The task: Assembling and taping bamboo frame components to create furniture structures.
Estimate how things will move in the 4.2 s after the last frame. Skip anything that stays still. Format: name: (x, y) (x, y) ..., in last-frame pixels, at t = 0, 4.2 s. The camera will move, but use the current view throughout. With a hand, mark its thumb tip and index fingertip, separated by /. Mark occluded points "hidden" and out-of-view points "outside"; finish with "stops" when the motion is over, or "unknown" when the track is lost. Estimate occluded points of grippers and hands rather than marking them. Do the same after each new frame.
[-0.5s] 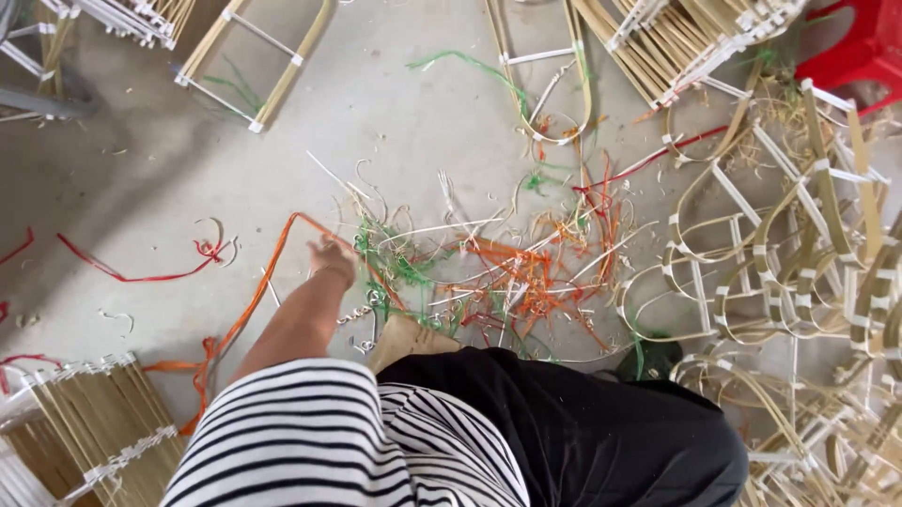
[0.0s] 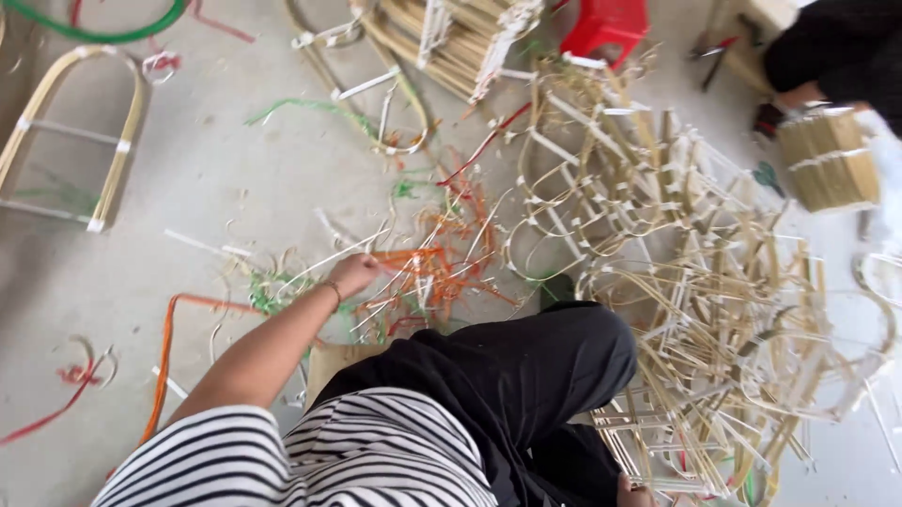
left hand: (384, 272)/(377, 275) (447, 290)/(454, 281)
right hand: (619, 467)/(636, 483) outside

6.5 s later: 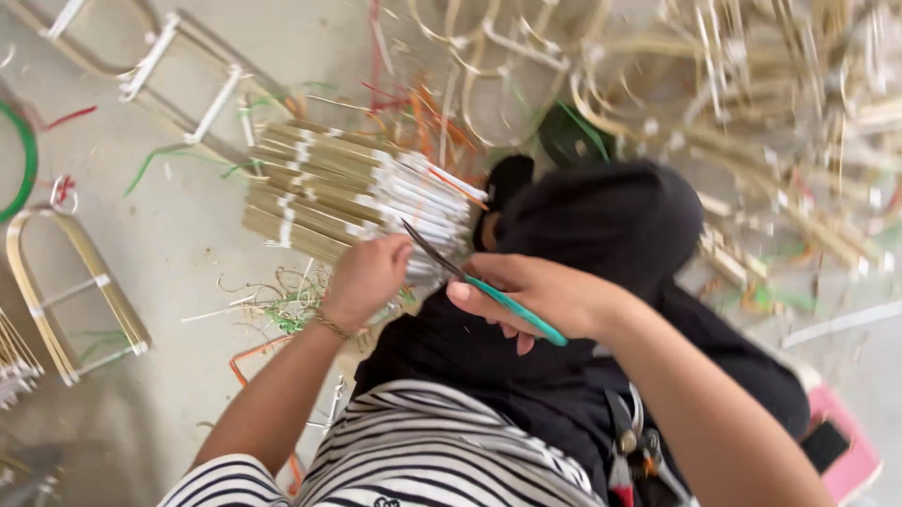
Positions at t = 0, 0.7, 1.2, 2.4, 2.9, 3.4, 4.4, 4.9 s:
bundle of U-shaped bamboo frames: (359, 200) (311, 208) (319, 169) (154, 134) (275, 91) (351, 118) (397, 143) (418, 173)
teal-handled scissors: (479, 286) (454, 244) (517, 171) (560, 173) (450, 237) (457, 278) (531, 390) hidden
left hand: (409, 247)/(405, 249) (396, 278)/(393, 280) (153, 222)/(160, 221) outside (411, 139)/(420, 156) (461, 178)/(464, 198) (480, 237)/(486, 195) (400, 283)/(414, 258)
right hand: (455, 292)/(466, 298) (414, 248)/(463, 269) (487, 178)/(493, 177) (520, 184)/(528, 168) (428, 259)/(457, 201) (432, 292)/(463, 244) (510, 420)/(513, 349) unknown

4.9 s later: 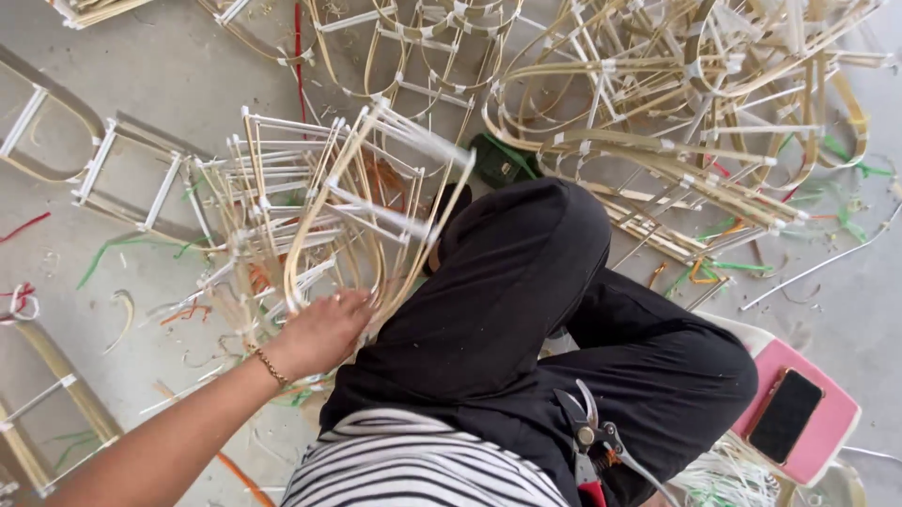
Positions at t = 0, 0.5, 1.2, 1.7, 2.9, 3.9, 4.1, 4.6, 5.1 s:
U-shaped bamboo frame with white crossbars: (374, 211) (381, 143) (699, 257) (632, 267) (623, 299) (558, 290) (570, 279) (561, 279) (598, 209)
left hand: (357, 331)/(366, 304) (349, 301)/(369, 284) (430, 142)/(413, 132) (542, 243)/(551, 213) (639, 322)/(665, 304) (510, 368)/(498, 347) (506, 352)/(494, 343) (503, 345)/(495, 343) (506, 183)/(472, 224)

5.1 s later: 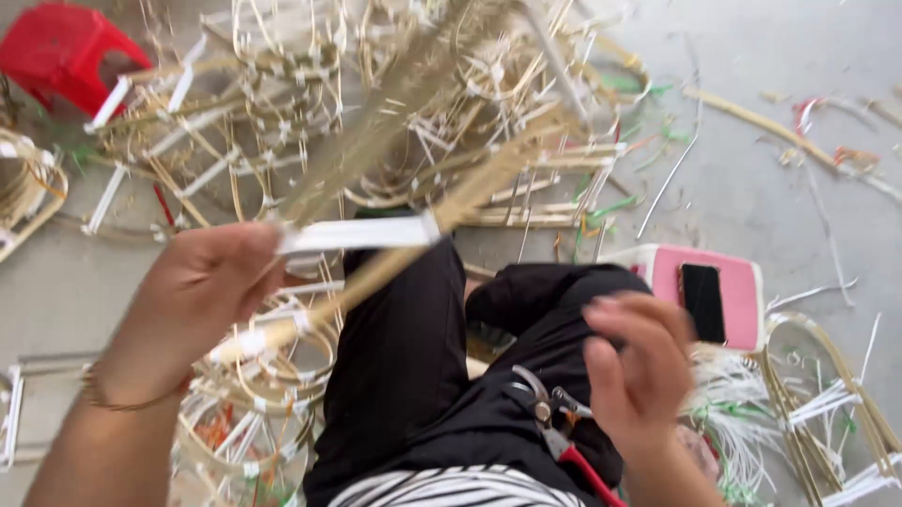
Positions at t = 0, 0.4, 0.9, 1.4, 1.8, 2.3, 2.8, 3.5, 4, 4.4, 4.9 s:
U-shaped bamboo frame with white crossbars: (381, 218) (443, 335) (443, 351) (423, 301) (456, 283) (605, 302) (466, 91) hidden hidden hidden hidden
U-shaped bamboo frame with white crossbars: hidden hidden hidden hidden hidden hidden hidden (264, 352) (177, 256) (463, 166) (474, 205)
left hand: (285, 239)/(290, 282) (342, 253)/(383, 254) (403, 179)/(411, 172) (337, 100)/(367, 102) (312, 91)/(346, 87) (433, 404)/(436, 329) (381, 129)/(372, 83) (248, 349)/(241, 343) (108, 300)/(104, 279) (363, 238)/(367, 207) (374, 219)/(379, 223)
right hand: (565, 335)/(582, 306) (585, 311)/(543, 287) (570, 355)/(538, 328) (488, 434)/(488, 344) (519, 383)/(521, 318) (571, 310)/(582, 258) (582, 289)/(566, 249) (551, 294)/(536, 275) (564, 307)/(546, 293) (546, 271)/(534, 221) (547, 312)/(546, 259)

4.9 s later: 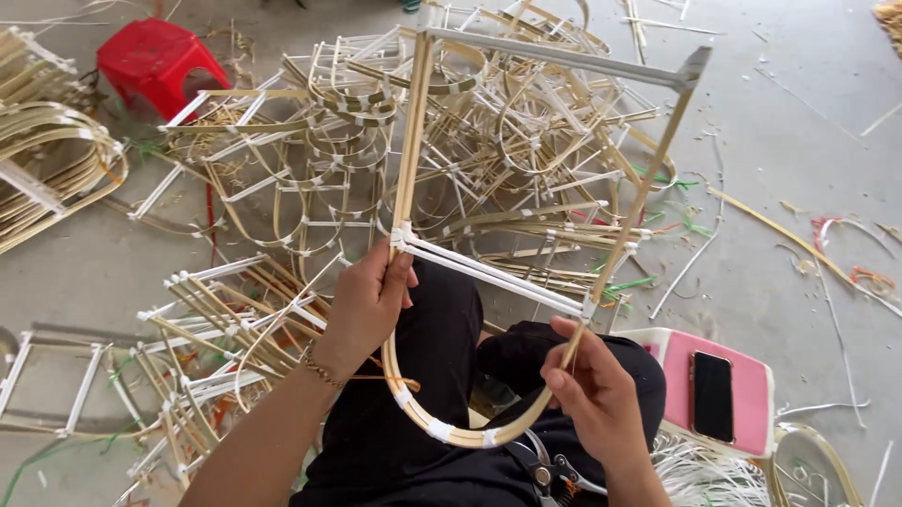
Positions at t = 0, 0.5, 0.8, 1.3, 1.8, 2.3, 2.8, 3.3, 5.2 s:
U-shaped bamboo frame with white crossbars: (500, 261) (476, 280) (486, 206) (468, 323) (471, 325) (470, 316) (418, 253) (435, 325) (414, 413)
left hand: (409, 257)/(412, 261) (419, 253)/(435, 235) (393, 228)/(396, 181) (457, 411)/(452, 405) (448, 408)/(437, 402) (445, 395)/(437, 395) (360, 275)/(357, 317) (320, 286)/(320, 338) (560, 370)/(576, 346)
right hand: (552, 372)/(557, 322) (522, 433)/(531, 370) (540, 436)/(534, 393) (538, 473)/(534, 428) (473, 414)/(476, 385) (470, 401)/(478, 388) (569, 370)/(576, 334) (598, 298)/(583, 258) unknown

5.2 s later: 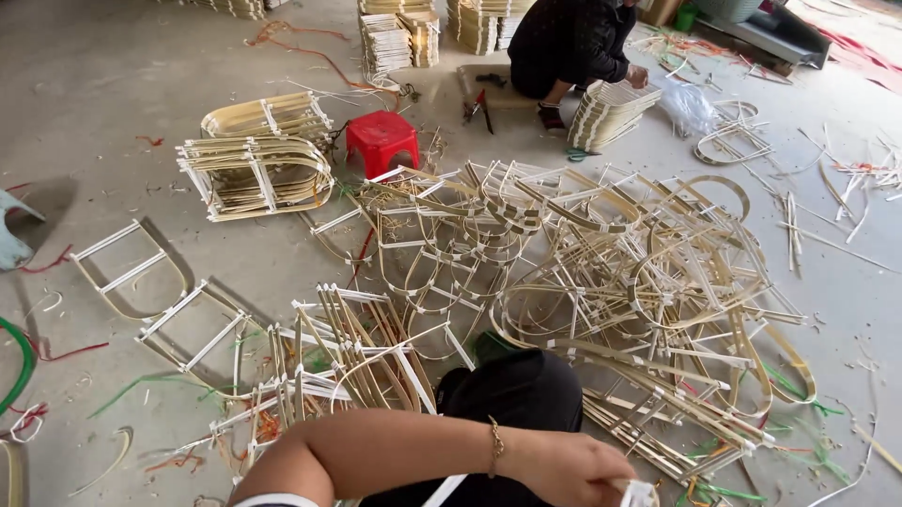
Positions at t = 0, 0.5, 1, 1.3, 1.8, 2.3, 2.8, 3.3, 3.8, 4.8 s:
U-shaped bamboo frame with white crossbars: (454, 486) (452, 468) outside outside (413, 452) (545, 412) hidden hidden hidden hidden
U-shaped bamboo frame with white crossbars: hidden hidden hidden hidden hidden hidden (378, 369) (475, 272) (642, 335) (727, 439)
left hand: (615, 504)/(634, 489) (604, 438)/(602, 458) (549, 433)/(568, 442) (550, 468)/(574, 476) (489, 345)/(520, 331) (499, 277)/(506, 263) (362, 359)/(349, 346) (396, 300)/(401, 293) (537, 352)/(553, 345) (588, 426)/(611, 385)

